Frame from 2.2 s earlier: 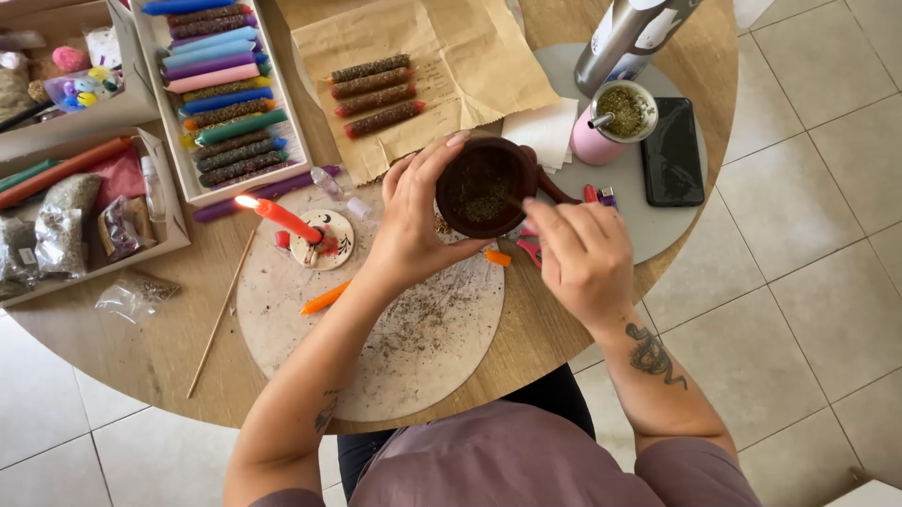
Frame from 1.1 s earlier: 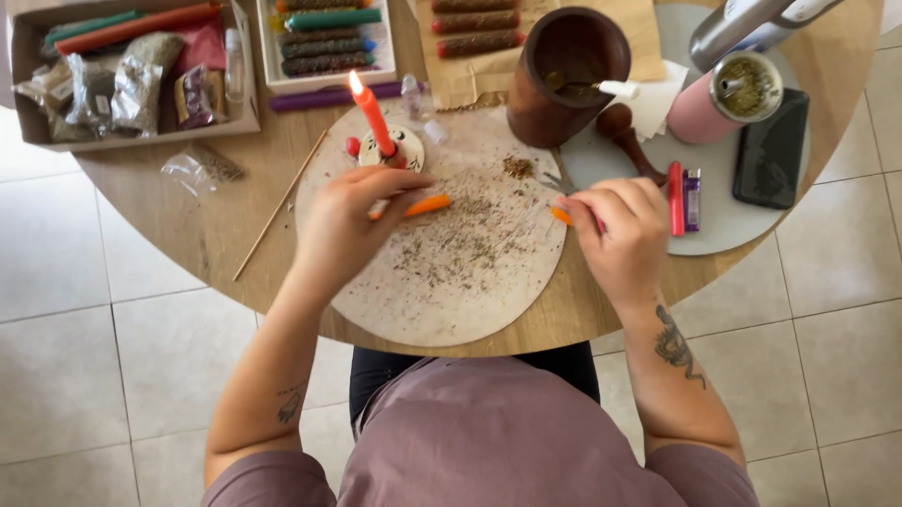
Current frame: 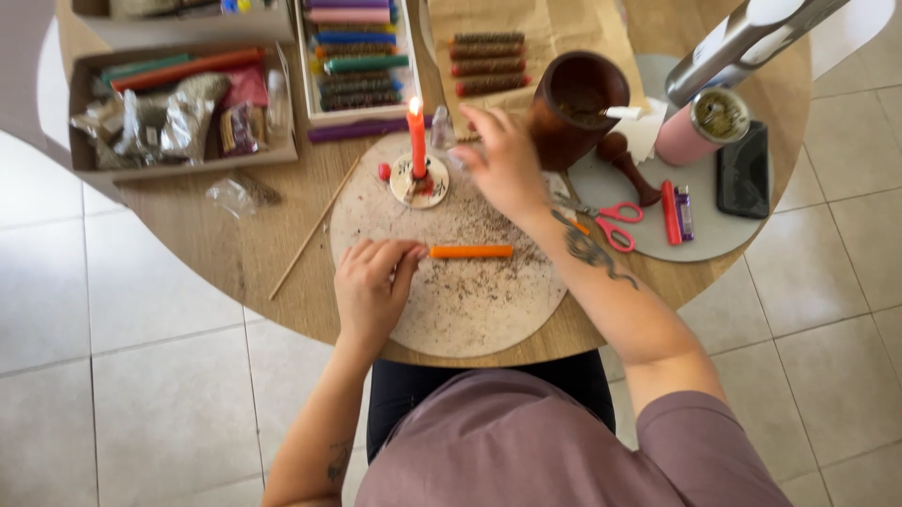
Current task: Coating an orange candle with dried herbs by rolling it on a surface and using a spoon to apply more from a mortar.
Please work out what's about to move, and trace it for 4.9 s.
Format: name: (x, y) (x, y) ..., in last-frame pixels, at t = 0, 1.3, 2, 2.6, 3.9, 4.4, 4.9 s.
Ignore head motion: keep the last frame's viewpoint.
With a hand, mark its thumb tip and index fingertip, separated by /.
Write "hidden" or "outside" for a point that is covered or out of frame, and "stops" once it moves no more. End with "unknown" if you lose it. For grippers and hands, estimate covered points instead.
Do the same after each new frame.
small clear glass bottle: (443, 127) (502, 232) (502, 228) (492, 225) (504, 221) (505, 150) (486, 144)
left hand: (421, 247)/(419, 250) (399, 269)/(455, 220) (389, 265)/(454, 223) (391, 264)/(456, 226) (389, 261)/(457, 222) (345, 271)/(409, 224) (319, 281)/(377, 233)
right hand: (448, 146)/(456, 109) (480, 242)/(480, 229) (477, 235)/(478, 227) (469, 234)/(469, 222) (480, 231)/(480, 220) (501, 160)/(537, 143) (506, 202)/(510, 184)

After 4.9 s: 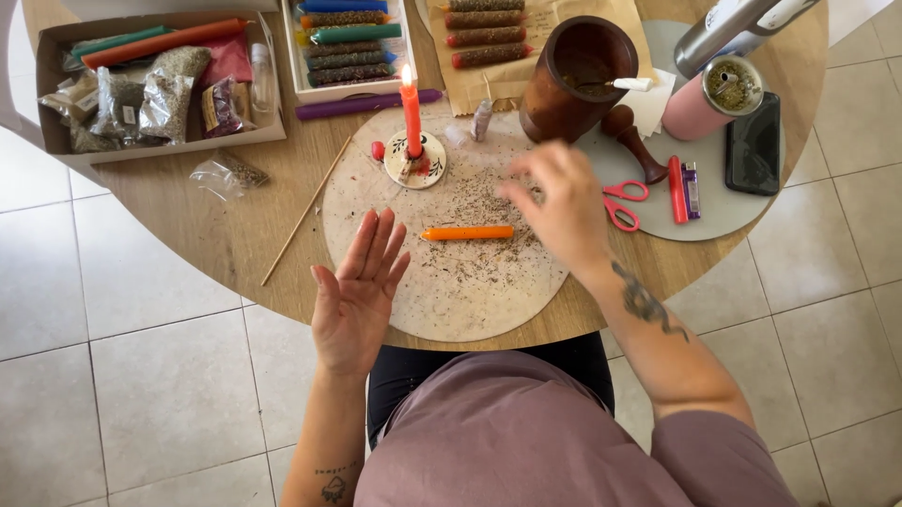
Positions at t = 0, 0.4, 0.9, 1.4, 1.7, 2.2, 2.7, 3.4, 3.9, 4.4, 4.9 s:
orange candle: (468, 232) (509, 213) (504, 266) (520, 260) (539, 274) (532, 275) (520, 278) (542, 280) (526, 279) (506, 286) (509, 299)
left hand: (311, 268)/(372, 216) (414, 263)/(410, 229) (485, 269)/(485, 251) (494, 259)/(520, 253) (473, 250)/(483, 247) (491, 268)/(480, 254) (492, 271)/(490, 257) (466, 269)/(466, 251) (447, 276)/(483, 267) (395, 266)/(434, 266) (380, 279)/(430, 283)
right hand: (508, 181)/(512, 162) (510, 225)/(515, 211) (498, 270)/(495, 257) (525, 247)/(510, 287) (533, 247)/(530, 290) (514, 268)/(508, 264) (511, 270)/(512, 278) (539, 252)/(532, 286) (496, 291)/(495, 286) (505, 283)/(483, 308) (501, 285)/(498, 320)

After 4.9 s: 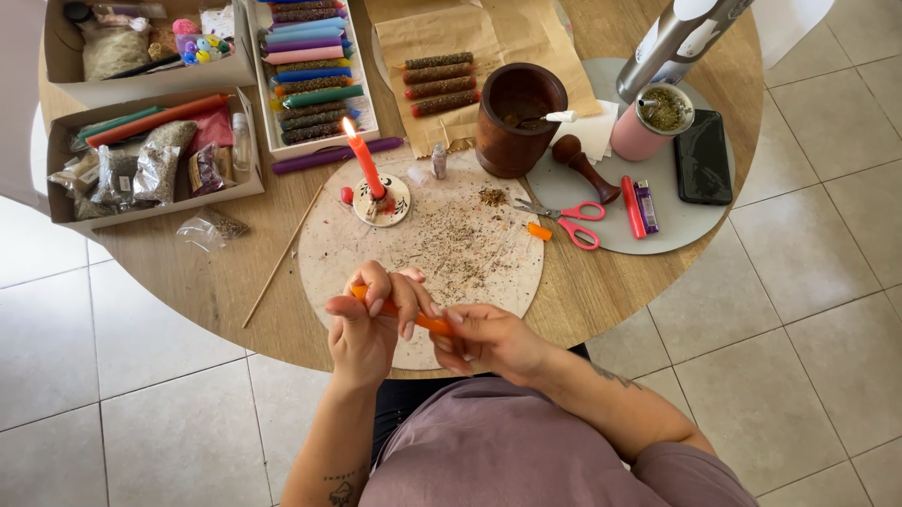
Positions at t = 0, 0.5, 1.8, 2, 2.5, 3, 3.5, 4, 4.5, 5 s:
orange candle: (413, 315) (403, 304) (439, 290) (446, 301) (449, 265) (464, 272) (444, 267) (437, 266) stops
left hand: (324, 310)/(378, 312) (332, 300)/(373, 294) (421, 287)/(408, 281) (457, 312)/(442, 297) (423, 270)/(440, 250) (440, 286)/(441, 265) (421, 279)/(415, 272) (408, 275)/(408, 265) stops
right hand: (449, 309)/(449, 343) (435, 328)/(435, 312) (477, 295)/(473, 289) (459, 307)/(462, 302) (491, 271)/(485, 285) (503, 269)/(502, 259) (530, 118)/(557, 103) (573, 104)/(557, 111) (550, 109)/(536, 115) (576, 99)/(558, 107)

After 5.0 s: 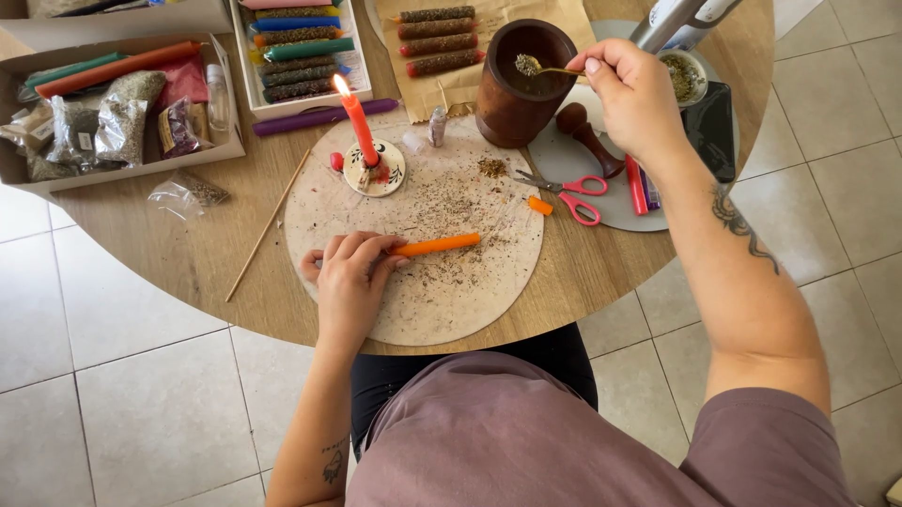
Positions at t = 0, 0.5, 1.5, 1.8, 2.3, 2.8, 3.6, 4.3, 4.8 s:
small white-handled spoon: (555, 69) (535, 134) (475, 230) (461, 232) (443, 237) (422, 240) (453, 239) (482, 232) hidden
left hand: (400, 252)/(400, 244) (398, 259)/(398, 251) (400, 257)/(393, 245) (400, 257)/(393, 246) (399, 257)/(392, 246) (399, 259)/(388, 245) (400, 259)/(389, 249) (403, 258)/(392, 246) (443, 314)/(411, 252)
right hand: (591, 62)/(570, 70) (573, 132)/(549, 136) (497, 228)/(483, 227) (486, 229)/(470, 227) (469, 231)/(451, 232) (448, 234)/(427, 234) (479, 236)/(463, 234) (511, 235)/(495, 233) (463, 300)/(483, 288)

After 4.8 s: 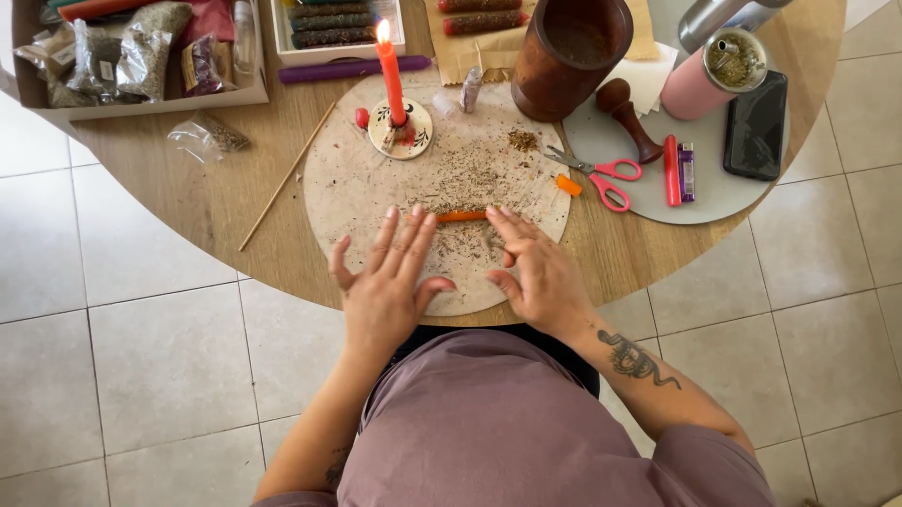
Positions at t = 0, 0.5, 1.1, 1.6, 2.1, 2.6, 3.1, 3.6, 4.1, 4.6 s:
orange candle: (451, 217) (456, 199) (457, 207) stops
small white-handled spoon: hidden hidden hidden hidden hidden hidden hidden (613, 35) (605, 23) (599, 51)
left hand: (459, 284)/(433, 217) (491, 276)/(449, 187) (498, 294)/(453, 210) (502, 297)/(457, 213) (501, 301)/(459, 214) (498, 305)/(460, 221) (498, 305)/(461, 218) (416, 218)/(405, 179) (414, 219)/(405, 188) (413, 219)/(407, 190)
right hand: (481, 272)/(502, 262) (457, 252)/(482, 230) (459, 264)/(481, 246) (462, 260)/(478, 236) (463, 258)/(482, 241) (465, 258)/(476, 232) (467, 256)/(486, 237) (631, 21)/(630, 27) (610, 14)/(606, 17) (609, 40)/(599, 46)

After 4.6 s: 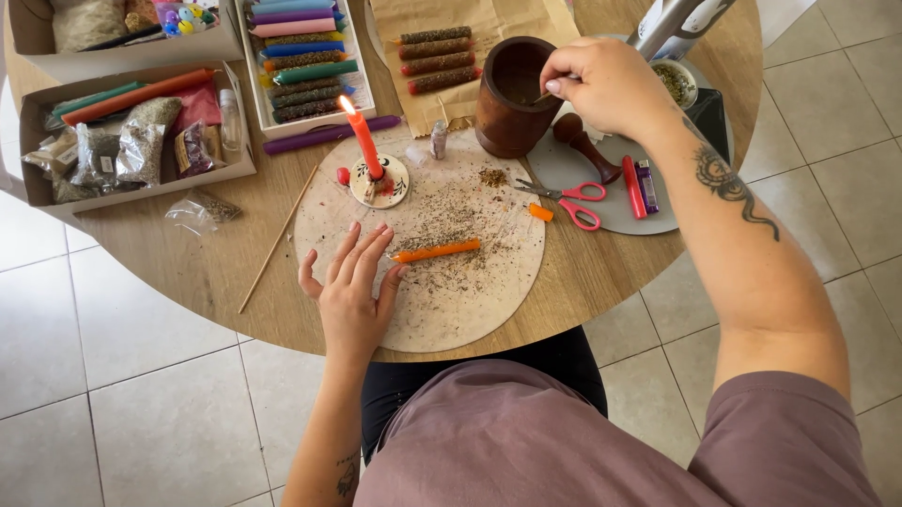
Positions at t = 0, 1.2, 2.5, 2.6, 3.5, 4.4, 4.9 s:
small white-handled spoon: (545, 94) (492, 229) (469, 221) (469, 217) (436, 229) (449, 225) (472, 222)
left hand: (400, 261)/(391, 236) (402, 262)/(398, 257) (397, 251)/(394, 244) stops
right hand: (552, 84)/(545, 90) (504, 229)/(499, 224) (491, 217)/(472, 213) (490, 217)/(472, 209) (461, 224)/(442, 228) (486, 219)/(453, 226) (512, 216)/(476, 221)

